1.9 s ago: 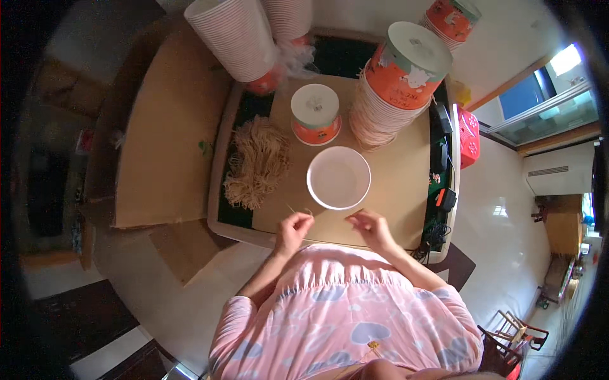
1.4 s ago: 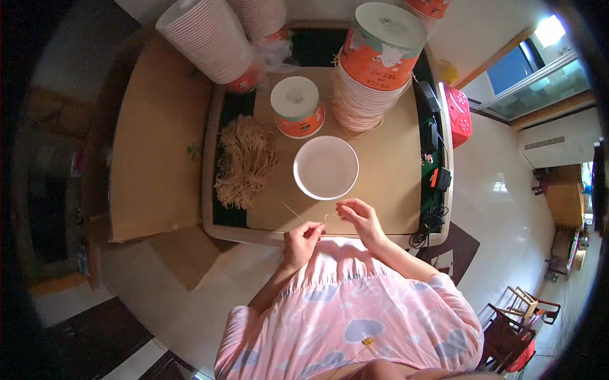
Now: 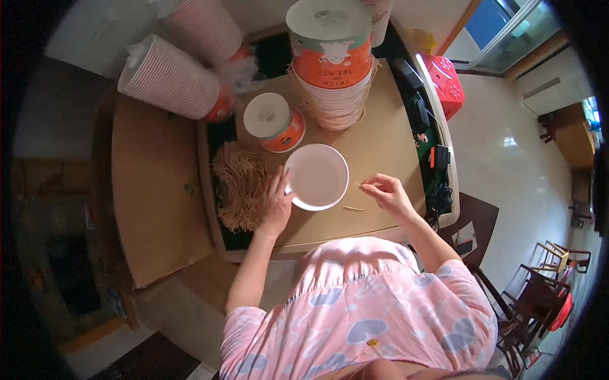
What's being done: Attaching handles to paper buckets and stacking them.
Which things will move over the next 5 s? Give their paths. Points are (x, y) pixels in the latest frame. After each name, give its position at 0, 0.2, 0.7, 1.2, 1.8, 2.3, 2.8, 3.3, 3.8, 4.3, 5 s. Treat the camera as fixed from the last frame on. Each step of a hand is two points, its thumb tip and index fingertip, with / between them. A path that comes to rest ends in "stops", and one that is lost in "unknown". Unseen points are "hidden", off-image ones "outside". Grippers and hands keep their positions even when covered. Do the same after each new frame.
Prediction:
orange Halloween paper bucket: (316, 177) (317, 179) (307, 194) (307, 190) (307, 191) (306, 191) (314, 189) (316, 190) (319, 202) (317, 205) (312, 210)
piece of tan twine: (363, 205) (373, 195) (367, 196) (369, 195) (352, 207) (342, 210) (351, 208) (351, 209) (354, 212) (356, 210) (352, 217)
left hand: (290, 197)/(293, 191) (309, 209)/(308, 207) (314, 214)/(314, 200) (329, 206)/(330, 193) (335, 189)/(335, 189) (337, 191)/(331, 182) (332, 185)/(335, 183) (345, 184)/(348, 187) (346, 183)/(349, 186) (350, 188)/(351, 188) (344, 199)/(345, 197)
right hand: (362, 187)/(362, 189) (343, 207)/(342, 206) (327, 210)/(328, 205) (335, 197)/(336, 194) (350, 193)/(347, 187) (342, 194)/(332, 179) (345, 186)/(343, 182) (350, 189)/(347, 186) (353, 193)/(351, 189) stops

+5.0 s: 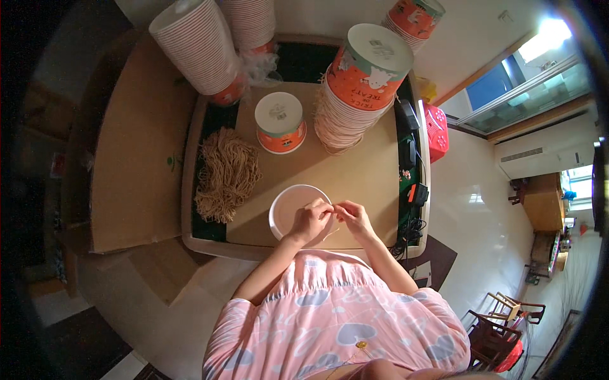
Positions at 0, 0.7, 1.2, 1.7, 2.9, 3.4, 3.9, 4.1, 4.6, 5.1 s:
piece of tan twine: (332, 230) (333, 226) (333, 226) (332, 226) (322, 210) (320, 211) (318, 212) (318, 212) (317, 211) (336, 227)
left hand: (329, 212)/(330, 210) (326, 208)/(326, 207) (325, 207)/(324, 207) (324, 209)/(325, 209) (320, 211)/(320, 209) (316, 213)/(314, 210) (314, 214)/(314, 209) (312, 211)/(313, 210) (313, 211)/(313, 211) (342, 237)/(343, 241)
right hand: (336, 209)/(334, 207) (334, 208)/(331, 206) (332, 206)/(329, 209) (331, 207)/(329, 208) (328, 212)/(327, 210) (330, 212)/(329, 210) (324, 213)/(325, 210) (324, 214)/(324, 211) (324, 215)/(324, 212) (334, 217)/(335, 214)

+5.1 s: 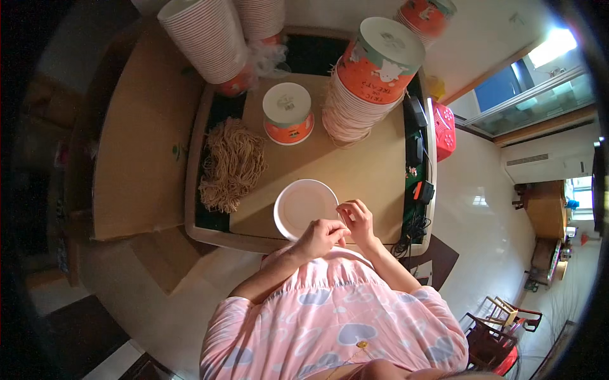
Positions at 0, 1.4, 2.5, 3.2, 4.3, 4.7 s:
orange Halloween paper bucket: (306, 210) (342, 191) (315, 179) (322, 180) (327, 191) (327, 191)
piece of tan twine: (341, 220) (342, 179) (304, 173) (329, 193) (317, 182) (317, 180)
left hand: (346, 231)/(347, 235) (332, 222)/(335, 217) (320, 196)/(325, 186) (329, 198)/(331, 192) (330, 193)/(325, 193) (329, 196)/(325, 194)
right hand: (339, 210)/(340, 207) (375, 209)/(371, 202) (332, 196)/(329, 197) (337, 195)/(334, 200) stops

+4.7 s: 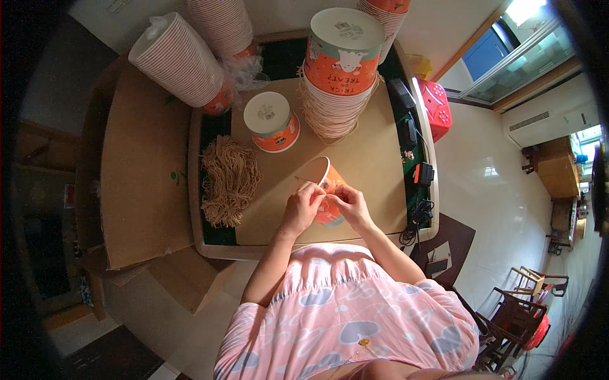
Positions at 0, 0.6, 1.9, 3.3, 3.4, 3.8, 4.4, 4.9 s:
orange Halloween paper bucket: (320, 191) (318, 188) (304, 185) (309, 194) (309, 192) (314, 189) stops
piece of tan twine: (308, 182) (321, 191) (289, 185) (288, 190) (292, 189) (299, 183) stops
left hand: (322, 195)/(318, 195) (318, 194)/(320, 184) (328, 195)/(329, 194) (316, 204)/(314, 190) (327, 206)/(324, 195) (337, 206)/(331, 201) (328, 205)/(328, 201) (331, 206)/(328, 206)
right hand: (328, 195)/(330, 197) (330, 192)/(334, 192) (335, 196)/(335, 189) (336, 192)/(336, 191) (337, 196)/(336, 193) (341, 201)/(341, 198) stops

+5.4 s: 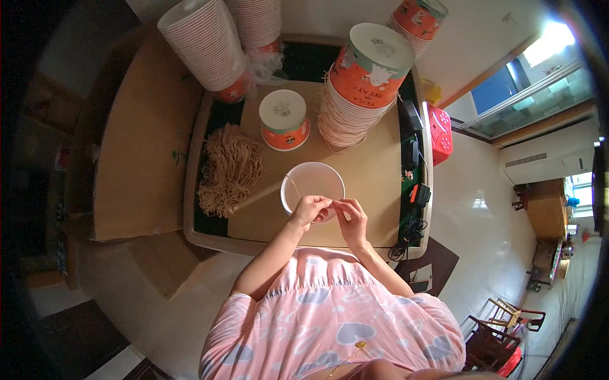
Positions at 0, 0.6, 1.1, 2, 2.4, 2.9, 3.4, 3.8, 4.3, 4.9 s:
orange Halloween paper bucket: (312, 192) (313, 191) (312, 192) (317, 197) (314, 197) (313, 199) (311, 212) (313, 217) (320, 212) (324, 194)
piece of tan twine: (296, 187) (295, 187) (294, 186) (296, 195) (293, 196) (291, 202) (288, 224) (339, 213) (351, 205) hidden
left hand: (330, 201)/(333, 204) (328, 201)/(331, 201) (325, 203)/(325, 203) (327, 208)/(327, 208) (327, 208)/(327, 207) (331, 211)/(330, 210) (337, 212)/(333, 213) (335, 216)/(332, 217) (296, 204)/(295, 191) (287, 197)/(292, 192)
right hand: (338, 208)/(336, 203) (336, 205)/(337, 203) (332, 210)/(333, 205) (336, 209)/(336, 206) (334, 207)/(336, 203) (339, 211)/(340, 207) (340, 212)/(342, 208) (345, 209)/(347, 206) (351, 201)/(350, 197) (356, 196)/(349, 190)

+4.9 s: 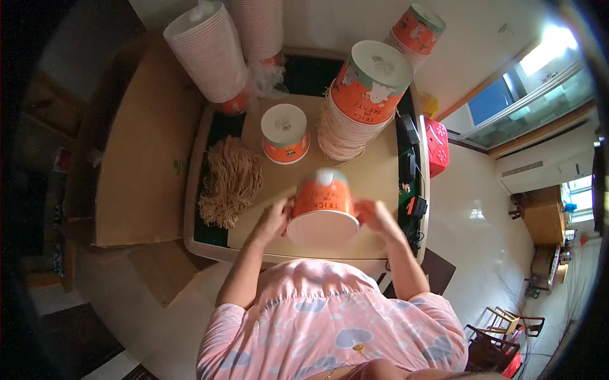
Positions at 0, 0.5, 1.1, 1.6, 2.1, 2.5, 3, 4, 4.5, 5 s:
orange Halloween paper bucket: (324, 207) (392, 45) (370, 78) stops
orange Halloween paper bucket: (285, 131) (285, 131) (285, 131) (285, 131) (285, 131) (285, 131) (280, 137) (278, 163) (306, 203) (325, 190)
short stack of orange paper buckets: (286, 155) (286, 155) (286, 155) (286, 155) (286, 155) (286, 155) (286, 155) (291, 137) (288, 150) (288, 150)
left hand: (287, 209)/(292, 205) (340, 62)/(346, 24) (317, 118)/(316, 92) (310, 125)/(317, 109) (264, 124)/(259, 118) (251, 135)/(252, 137) (260, 144)/(260, 142) (252, 151)/(255, 145) (244, 187)/(242, 184) (261, 216)/(259, 215)
right hand: (355, 209)/(347, 203) (429, 79)/(429, 60) (404, 131)/(401, 116) (398, 129)/(392, 114) (392, 98)/(387, 78) (313, 162)/(309, 159) (309, 158)/(309, 161) (314, 163)/(312, 163) (340, 214)/(339, 208) (343, 226)/(341, 221)

